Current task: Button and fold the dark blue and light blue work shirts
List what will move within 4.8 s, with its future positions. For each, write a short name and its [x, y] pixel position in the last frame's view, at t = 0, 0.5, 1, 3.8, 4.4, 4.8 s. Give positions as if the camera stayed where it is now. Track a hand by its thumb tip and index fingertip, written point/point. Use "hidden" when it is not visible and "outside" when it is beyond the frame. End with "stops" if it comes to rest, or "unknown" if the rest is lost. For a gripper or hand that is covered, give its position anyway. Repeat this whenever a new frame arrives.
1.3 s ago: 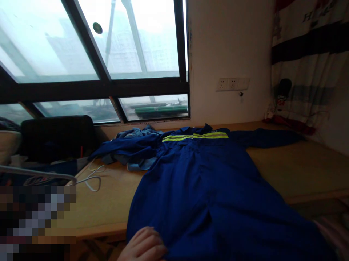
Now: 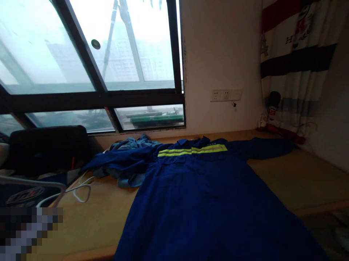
dark blue work shirt with reflective stripe: hidden [202, 187] [201, 182] [198, 193] [198, 192] [198, 189]

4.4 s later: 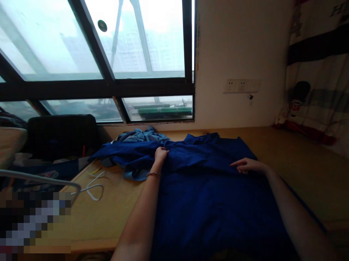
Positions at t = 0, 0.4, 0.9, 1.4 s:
right hand: [238, 164]/[232, 162] [241, 145]/[239, 144] [240, 145]/[238, 144] [235, 146]/[238, 141]

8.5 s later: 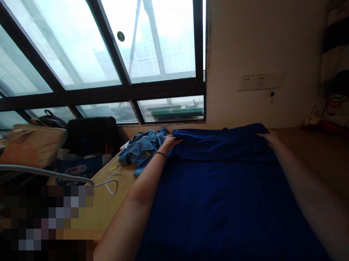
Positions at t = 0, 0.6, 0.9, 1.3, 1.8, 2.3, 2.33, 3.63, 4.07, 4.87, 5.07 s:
dark blue work shirt with reflective stripe: [221, 181] [225, 177] [222, 189] [222, 189] [222, 192] [224, 191] [224, 191] [221, 192] stops
left hand: [179, 133]/[178, 133] [168, 149]/[168, 145] [163, 180]/[165, 175] [164, 174]/[165, 171] [156, 182]/[155, 178] [166, 199]/[170, 179] [169, 202]/[172, 181] [155, 211]/[152, 206] [171, 203]/[168, 190] [188, 189]/[186, 191] [191, 193]/[191, 184]
right hand: [258, 133]/[262, 131] [279, 149]/[279, 142] [288, 185]/[285, 170] [287, 189]/[280, 170] [312, 207]/[311, 198] [303, 211]/[304, 187] [301, 207]/[302, 187] [328, 243]/[321, 240] unknown

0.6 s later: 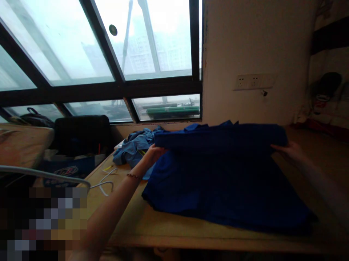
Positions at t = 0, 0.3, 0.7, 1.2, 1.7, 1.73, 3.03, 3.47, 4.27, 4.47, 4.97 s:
dark blue work shirt with reflective stripe: [221, 174] [218, 185] [218, 186] [218, 189] [220, 188] [220, 188] [217, 188] stops
left hand: [164, 148]/[165, 144] [161, 179]/[162, 174] [162, 173]/[162, 170] [154, 181]/[152, 177] [163, 198]/[167, 177] [166, 200]/[170, 180] [152, 210]/[149, 206] [169, 201]/[166, 189] [185, 187]/[183, 189] [189, 190]/[188, 182] [216, 216]/[224, 212]
right hand: [271, 146]/[271, 140] [279, 180]/[276, 166] [277, 183]/[271, 166] [299, 199]/[299, 191] [291, 202]/[293, 181] [290, 199]/[291, 181] [313, 230]/[307, 228] unknown

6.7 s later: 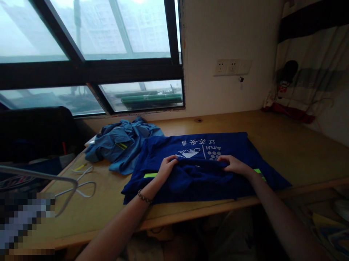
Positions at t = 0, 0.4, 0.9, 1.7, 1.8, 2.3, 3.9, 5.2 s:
dark blue work shirt with reflective stripe: [201, 167] [201, 167] [200, 168] [199, 168] [199, 168] [198, 168] [235, 153] [229, 164]
left hand: [178, 161]/[181, 162] [182, 161]/[183, 161] [181, 161]/[182, 158] [189, 184]/[193, 169] [186, 185]/[189, 170] [165, 196]/[166, 177] [193, 159]/[190, 154] [226, 218]/[243, 200]
right hand: [222, 169]/[217, 164] [208, 180]/[201, 172] [202, 185]/[196, 180] [224, 181]/[217, 170] [220, 179]/[216, 166] [255, 179]/[250, 168] [263, 194]/[263, 181] [236, 195]/[229, 178]

